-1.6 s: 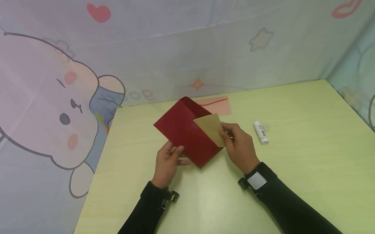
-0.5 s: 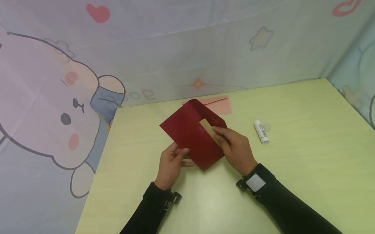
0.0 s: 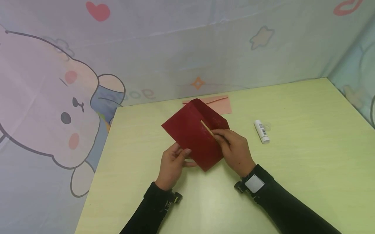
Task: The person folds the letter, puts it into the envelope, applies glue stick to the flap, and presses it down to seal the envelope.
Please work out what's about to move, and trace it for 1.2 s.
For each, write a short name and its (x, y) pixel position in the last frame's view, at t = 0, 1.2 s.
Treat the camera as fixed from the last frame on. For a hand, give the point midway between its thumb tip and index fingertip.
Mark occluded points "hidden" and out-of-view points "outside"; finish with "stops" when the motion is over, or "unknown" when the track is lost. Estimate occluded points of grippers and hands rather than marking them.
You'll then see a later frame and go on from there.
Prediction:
red envelope: (195, 135) (186, 131)

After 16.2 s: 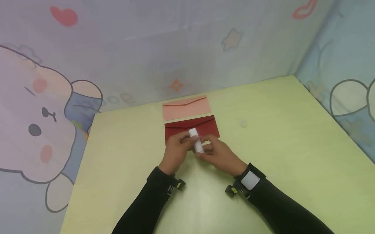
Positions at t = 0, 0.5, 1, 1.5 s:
clear glue stick cap: (243, 123) (243, 123) (240, 124) (205, 128)
right hand: (202, 148) (215, 138) (237, 123) (208, 129)

